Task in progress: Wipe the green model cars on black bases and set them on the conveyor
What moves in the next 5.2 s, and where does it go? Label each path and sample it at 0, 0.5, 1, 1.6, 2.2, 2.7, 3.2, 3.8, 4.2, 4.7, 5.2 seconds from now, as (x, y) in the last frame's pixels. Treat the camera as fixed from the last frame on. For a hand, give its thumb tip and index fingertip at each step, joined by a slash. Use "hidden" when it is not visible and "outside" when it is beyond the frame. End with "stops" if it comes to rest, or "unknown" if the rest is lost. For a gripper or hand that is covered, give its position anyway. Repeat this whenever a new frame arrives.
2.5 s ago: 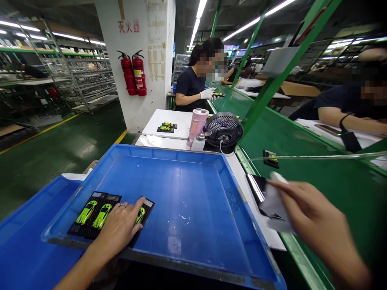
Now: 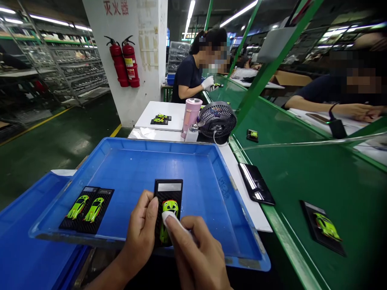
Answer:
green model car on black base: (168, 214) (164, 211) (162, 208) (162, 206) (161, 209) (166, 232) (158, 248) (157, 220) (159, 212) (163, 206) (165, 207)
white wiping cloth: (173, 223) (180, 224) (189, 231) (186, 228) (184, 230) (182, 227) (199, 233) (216, 228) (200, 229) (193, 233) (180, 226)
left hand: (157, 197)/(157, 213) (154, 187)/(159, 189) (154, 185)/(162, 187) (153, 187)/(161, 184) (156, 190)/(159, 186) (168, 202)/(176, 203) (166, 212)/(182, 232) (157, 192)/(174, 200) (154, 190)/(168, 190) (153, 190)/(163, 194) (152, 192)/(160, 192)
right hand: (183, 237)/(172, 213) (188, 229)/(176, 207) (196, 227)/(180, 211) (192, 229)/(181, 211) (193, 232)/(177, 214) (190, 222)/(172, 210) (199, 226)/(177, 223) (221, 214)/(204, 207) (203, 219)/(191, 205) (199, 221)/(188, 208) (190, 225)/(171, 208)

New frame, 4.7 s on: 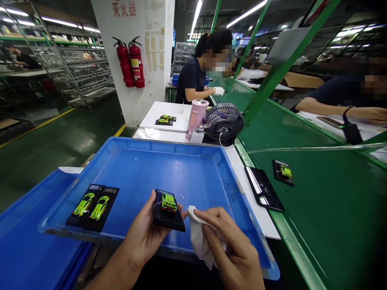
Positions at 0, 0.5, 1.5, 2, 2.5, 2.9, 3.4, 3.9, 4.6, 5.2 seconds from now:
green model car on black base: (168, 208) (170, 209) hidden hidden hidden hidden hidden hidden (385, 264) (385, 264)
green model car on black base: (100, 208) (100, 208) (100, 208) (101, 207) (125, 208) (132, 201) (135, 200) (132, 205) (177, 213) (172, 211)
white wiping cloth: (200, 237) (187, 229) hidden hidden (269, 198) (205, 135) (203, 135) (238, 186) (191, 217) (197, 241)
left hand: (158, 191)/(168, 195) (157, 193)/(164, 193) (151, 214)/(151, 182) (107, 201)/(100, 188) (129, 201)/(129, 183) (128, 207)/(139, 186) (129, 210)/(144, 183) (144, 193)/(134, 198) (172, 197)/(170, 205) (167, 189)/(166, 195)
right hand: (206, 225)/(195, 211) (196, 229)/(178, 210) unknown

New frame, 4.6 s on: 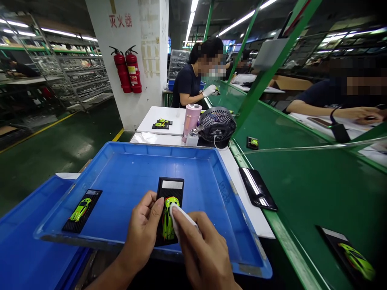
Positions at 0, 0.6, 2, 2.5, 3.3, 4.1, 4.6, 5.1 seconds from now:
green model car on black base: (169, 213) (164, 210) (157, 205) (156, 203) (162, 207) (163, 226) (152, 246) (151, 234)
white wiping cloth: (183, 217) (188, 239) (183, 230) (180, 231) (184, 227) (180, 218) (196, 238) (207, 224)
left hand: (165, 198)/(164, 206) (161, 190)/(160, 196) (153, 188)/(163, 189) (151, 186)/(169, 188) (156, 193)/(165, 197) (162, 205)/(176, 213) (161, 216)/(179, 232) (157, 207)/(173, 222)
right hand: (187, 231)/(176, 207) (195, 236)/(186, 214) (190, 231)/(180, 211) (187, 237)/(174, 216) (192, 227)/(180, 207) (193, 228)/(174, 213) (195, 228)/(173, 226) (206, 214)/(190, 211)

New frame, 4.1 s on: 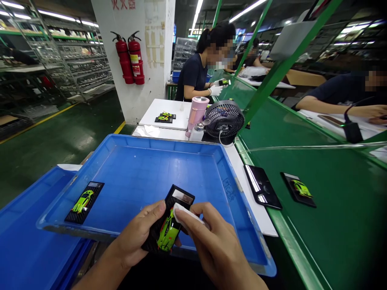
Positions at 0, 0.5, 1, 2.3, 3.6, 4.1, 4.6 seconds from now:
green model car on black base: (170, 225) (159, 246) (158, 234) (170, 225) hidden hidden hidden
green model car on black base: (84, 201) (84, 201) (84, 201) (84, 201) (84, 201) (90, 196) (106, 196)
white wiping cloth: (186, 216) (204, 238) (215, 224) (212, 234) hidden hidden hidden
left hand: (167, 202)/(181, 210) (166, 213)/(185, 230) (161, 203)/(178, 219) (159, 196)/(180, 195) (149, 195)/(158, 178) (97, 196)/(93, 182) (106, 199)/(109, 176)
right hand: (199, 227)/(180, 210) (202, 227)/(180, 225) (214, 213)/(197, 210) (207, 218)/(200, 209) unknown

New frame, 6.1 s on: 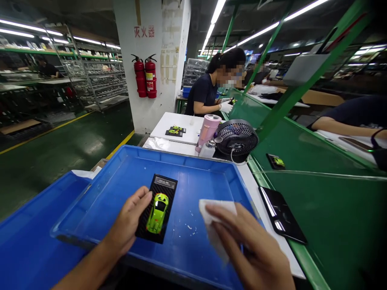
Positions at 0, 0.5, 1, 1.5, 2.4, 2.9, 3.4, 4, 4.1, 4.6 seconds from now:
green model car on black base: (158, 210) (192, 246) (190, 241) (192, 243) (186, 240) (190, 265) (177, 278) (178, 283) (173, 274) (179, 263)
white wiping cloth: (215, 222) (211, 247) (226, 271) (214, 271) (200, 264) (205, 240) (216, 252) (204, 233) (216, 250) (222, 240)
left hand: (153, 192)/(152, 199) (177, 224)/(177, 227) (176, 215)/(178, 210) (175, 216)/(181, 209) (177, 219)/(178, 207) (182, 228)/(194, 233) (178, 235)/(197, 259) (177, 236)/(195, 259) (172, 231)/(191, 250) (174, 226)/(191, 233)
right hand: (217, 224)/(208, 207) (210, 263)/(192, 235) (229, 277)/(217, 253) (216, 278)/(204, 256) (213, 278)/(194, 256) (213, 254)/(194, 239) (218, 252)/(197, 251) (215, 244)/(194, 245) (220, 248)/(201, 252) (227, 249)/(211, 229)

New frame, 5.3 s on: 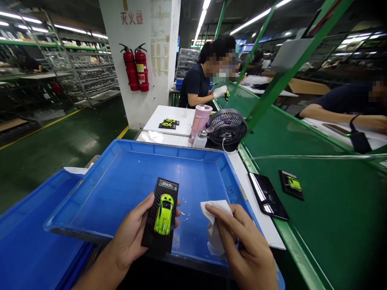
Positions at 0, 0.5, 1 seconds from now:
white wiping cloth: (216, 222) (196, 221) (208, 225)
right hand: (218, 221)/(206, 206) (203, 229)/(186, 211) (210, 227)/(196, 211)

